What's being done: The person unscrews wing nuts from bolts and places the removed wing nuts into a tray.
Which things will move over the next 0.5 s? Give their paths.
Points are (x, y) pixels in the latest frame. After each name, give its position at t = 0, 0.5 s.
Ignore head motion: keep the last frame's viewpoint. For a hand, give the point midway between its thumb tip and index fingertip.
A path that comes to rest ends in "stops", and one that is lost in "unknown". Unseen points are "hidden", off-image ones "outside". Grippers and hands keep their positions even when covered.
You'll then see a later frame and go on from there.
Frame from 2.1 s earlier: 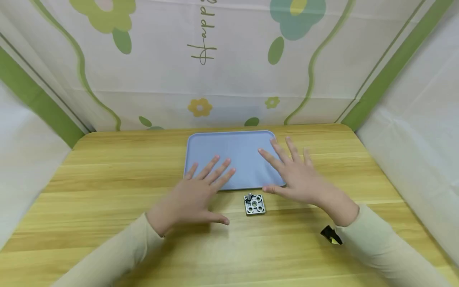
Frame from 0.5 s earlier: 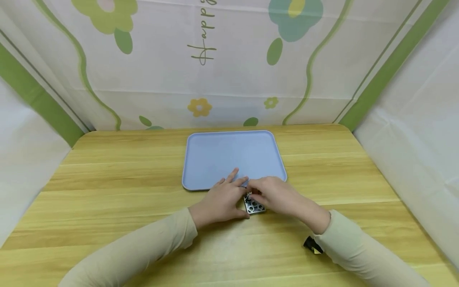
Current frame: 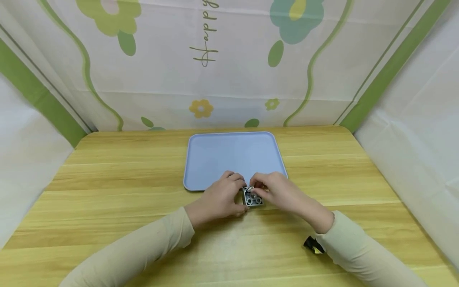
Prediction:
square metal plate with bolt: (252, 198) (249, 176)
black wing nut: (250, 193) (249, 169)
left hand: (247, 199) (243, 176)
right hand: (251, 191) (254, 168)

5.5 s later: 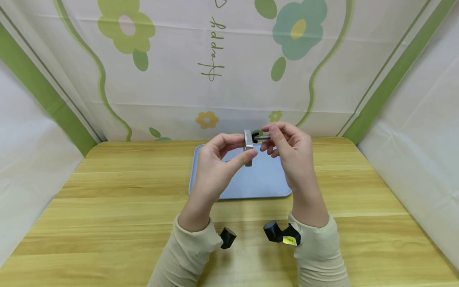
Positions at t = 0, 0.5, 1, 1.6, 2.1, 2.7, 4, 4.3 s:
right hand: (266, 129) (263, 134) (259, 137) (256, 137) (270, 128) (262, 134) (255, 138) (266, 127)

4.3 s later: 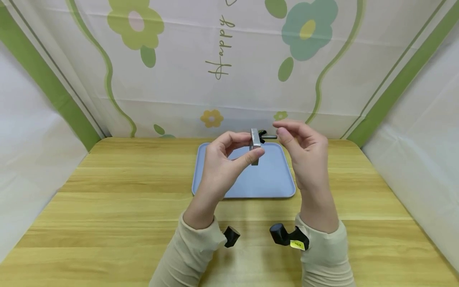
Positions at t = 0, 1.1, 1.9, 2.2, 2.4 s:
right hand: (275, 127) (269, 134) (265, 138) (269, 135) (279, 126)

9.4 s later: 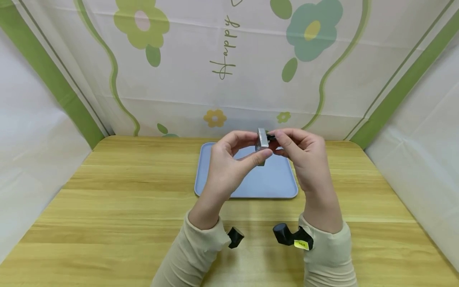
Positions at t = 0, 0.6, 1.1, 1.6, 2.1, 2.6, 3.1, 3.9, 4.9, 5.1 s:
right hand: (274, 134) (272, 135) (272, 136) (272, 134) (280, 127) (278, 129) (276, 132) (273, 135) (283, 127) (281, 128)

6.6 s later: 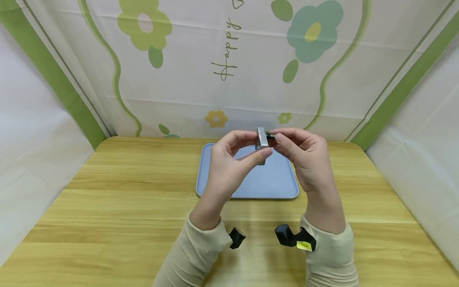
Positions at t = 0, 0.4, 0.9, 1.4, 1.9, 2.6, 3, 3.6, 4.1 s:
right hand: (275, 134) (274, 135) (273, 137) (285, 127) (280, 129) (278, 132) (275, 133) (274, 135) (273, 136)

